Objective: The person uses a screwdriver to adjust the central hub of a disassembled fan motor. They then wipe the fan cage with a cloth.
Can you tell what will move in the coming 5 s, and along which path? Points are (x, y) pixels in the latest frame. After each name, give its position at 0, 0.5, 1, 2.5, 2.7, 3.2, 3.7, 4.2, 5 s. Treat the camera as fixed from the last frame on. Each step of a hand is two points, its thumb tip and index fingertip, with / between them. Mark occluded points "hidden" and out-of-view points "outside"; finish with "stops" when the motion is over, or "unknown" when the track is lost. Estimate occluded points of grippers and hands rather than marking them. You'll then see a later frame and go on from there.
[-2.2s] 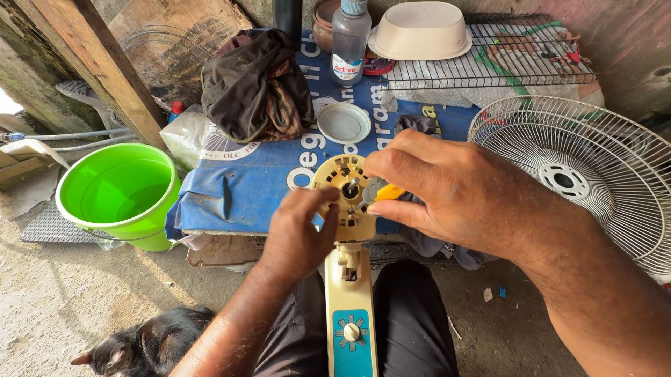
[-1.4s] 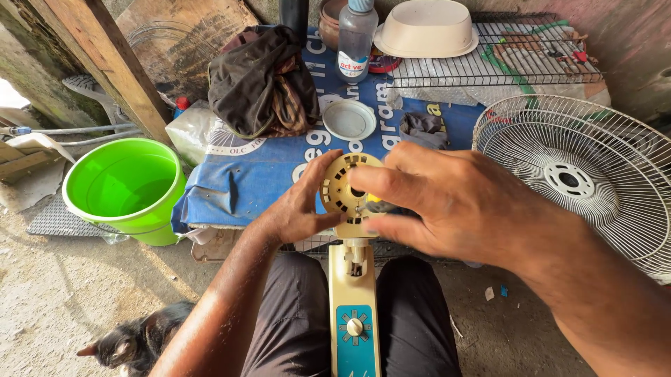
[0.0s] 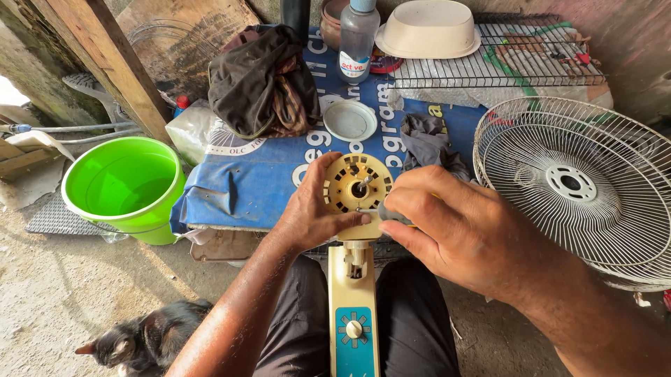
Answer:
gray and yellow screwdriver: (390, 213) (389, 219) hidden (393, 207) (395, 206) (403, 210) (404, 202) (398, 196) (394, 208)
left hand: (368, 220)/(334, 153) (368, 218)/(336, 153) (367, 217)/(337, 151) (366, 223)/(336, 153) (367, 218)/(336, 155) (363, 217)/(335, 154) (365, 222)/(336, 155) (365, 217)/(336, 154) (368, 236)/(335, 151)
right hand: (387, 237)/(398, 205) (393, 245)/(389, 208) (377, 244)/(367, 213) (382, 238)/(385, 190) (392, 230)/(390, 195) (393, 229)/(401, 193) (377, 219)/(379, 161) (384, 221)/(386, 172) (384, 234)/(381, 181)

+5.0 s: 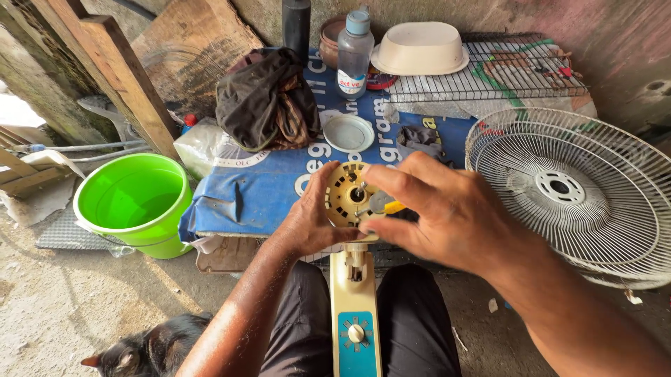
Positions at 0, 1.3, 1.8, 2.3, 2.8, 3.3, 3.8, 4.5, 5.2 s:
gray and yellow screwdriver: (385, 204) (383, 202) (387, 186) (382, 207) (386, 192) (382, 210) (383, 194) (382, 202) (386, 207)
right hand: (377, 230)/(371, 179) (378, 220)/(377, 179) (372, 215)/(377, 162) (375, 222)/(378, 183) (376, 218)/(382, 171) (378, 231)/(368, 191) (377, 213)/(379, 173) (373, 218)/(376, 180) (386, 221)/(386, 185)

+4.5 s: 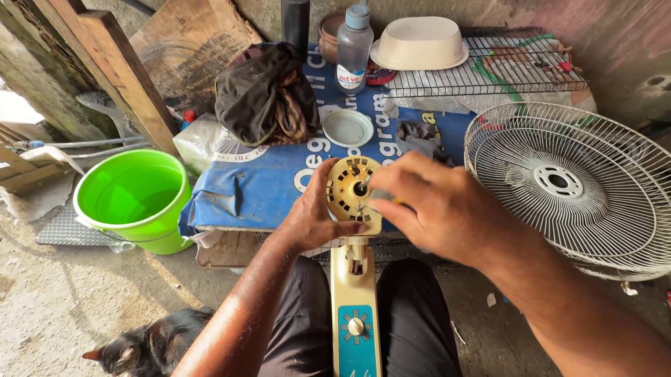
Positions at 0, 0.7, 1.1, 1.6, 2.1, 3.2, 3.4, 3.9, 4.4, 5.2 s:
gray and yellow screwdriver: (383, 196) (387, 201) (388, 215) (389, 213) (391, 201) (412, 200) (421, 196) (455, 207) (449, 254) (454, 255)
left hand: (366, 229)/(334, 156) (365, 229)/(334, 158) (366, 231)/(334, 157) (368, 233)/(334, 159) (300, 173)/(307, 151) (332, 160)/(333, 154) (330, 158)/(331, 154) (268, 168)/(273, 167) (335, 239)/(341, 239) (342, 225)/(352, 225)
right hand: (374, 212)/(376, 174) (387, 215)/(386, 179) (384, 232)/(377, 191) (388, 230)/(379, 195) (382, 217)/(399, 181) (408, 213)/(433, 177) (420, 209)/(450, 174) (459, 218)/(498, 181) (461, 273)/(507, 230) (468, 272)/(523, 247)

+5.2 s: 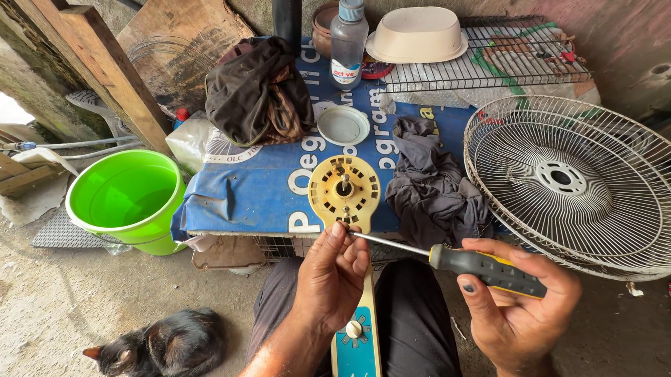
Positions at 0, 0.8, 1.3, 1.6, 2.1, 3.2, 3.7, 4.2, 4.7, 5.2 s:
gray and yellow screwdriver: (453, 260) (476, 239) (489, 206) (484, 200) (466, 190) (420, 176) (429, 160) (432, 159) (446, 153) (474, 167)
cream fan motor housing on stand: (345, 199) (345, 199) (353, 197) (364, 197) (362, 193) (357, 195) (356, 194) (354, 194) (352, 192) (350, 187)
small metal screw: (347, 231) (371, 201) (391, 182) (396, 185) (388, 183) (375, 182) (374, 181) (371, 172) (375, 167) (377, 176)
left hand: (336, 228)/(347, 228) (358, 227)/(367, 214) (360, 216)/(339, 143) (370, 208)/(354, 153) (364, 203)/(348, 151) (364, 206)/(345, 152) (364, 206)/(344, 151) (363, 205)/(344, 151) (361, 203)/(337, 141) (348, 218)/(344, 197)
right hand: (468, 277)/(526, 252) (486, 253)/(550, 237) (498, 223)/(559, 200) (488, 216)/(540, 182) (468, 204)/(508, 166) (414, 192)/(430, 148) (422, 171)/(445, 120) (430, 169)/(459, 121) (449, 160)/(485, 114) (474, 182)/(536, 130)

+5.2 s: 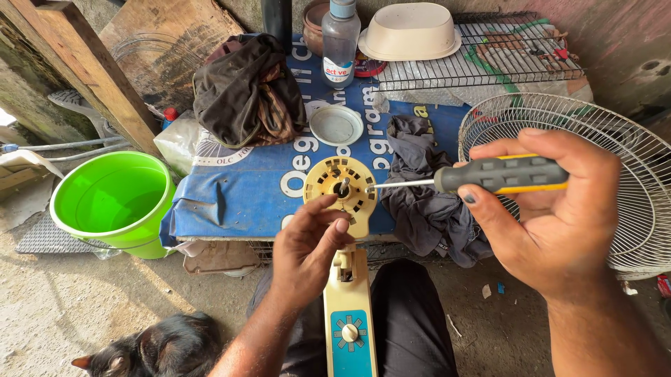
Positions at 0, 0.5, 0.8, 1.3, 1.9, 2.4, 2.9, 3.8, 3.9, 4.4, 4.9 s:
gray and yellow screwdriver: (470, 177) (484, 206) (485, 206) (480, 203) (472, 204) (486, 192) (450, 175) (439, 176) (433, 177) (431, 178) (421, 184)
cream fan motor housing on stand: (342, 197) (342, 197) (342, 197) (342, 197) (342, 197) (342, 197) (357, 203) stops
small metal screw: (371, 186) (358, 209) (358, 211) (358, 207) (358, 213) (378, 199) (377, 190) (375, 191) (372, 192) stops
left hand: (342, 226)/(337, 204) (348, 210)/(356, 201) (346, 210)/(353, 203) (346, 214)/(352, 204) (347, 214)/(350, 206) (317, 204)/(316, 192) (340, 173)/(343, 164) (340, 170)/(338, 164) (340, 170)/(338, 164) (346, 174)/(338, 156) (376, 206)/(332, 151)
right hand: (470, 192)/(532, 140) (491, 219)/(575, 163) (490, 222)/(574, 166) (488, 216)/(561, 166) (481, 210)/(543, 166) (488, 203)/(556, 151) (448, 187)/(486, 136) (438, 188)/(468, 137) (432, 189)/(462, 139) (425, 189)/(451, 140) (412, 195)/(445, 152)

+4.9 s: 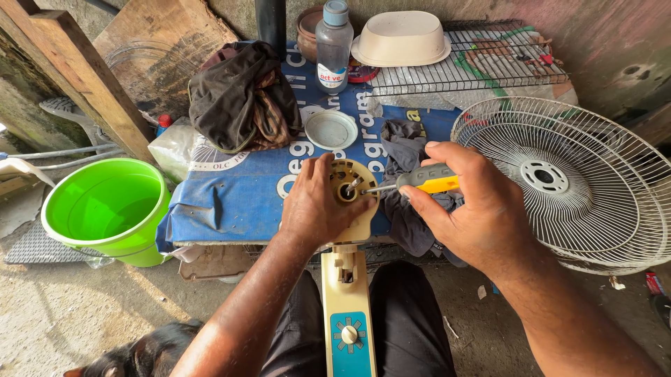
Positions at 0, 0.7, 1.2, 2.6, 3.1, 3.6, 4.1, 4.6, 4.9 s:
gray and yellow screwdriver: (415, 181) (403, 178) (411, 172) (408, 171) (400, 171) (412, 160) (403, 164) (409, 172) (417, 173)
left hand: (372, 205)/(327, 151) (376, 217)/(326, 152) (376, 217)/(327, 154) (374, 217)/(328, 154) (374, 218)/(327, 154) (374, 217)/(326, 155) (375, 217)/(327, 152) (287, 166)/(282, 151) (292, 174)/(293, 158)
right hand: (407, 193)/(438, 149) (391, 190)/(411, 152) (385, 179)/(407, 134) (386, 180)/(406, 143) (384, 189)/(394, 145) (393, 173)/(413, 138) (380, 178)/(403, 131) (407, 188)/(413, 143) (418, 188)/(428, 148)

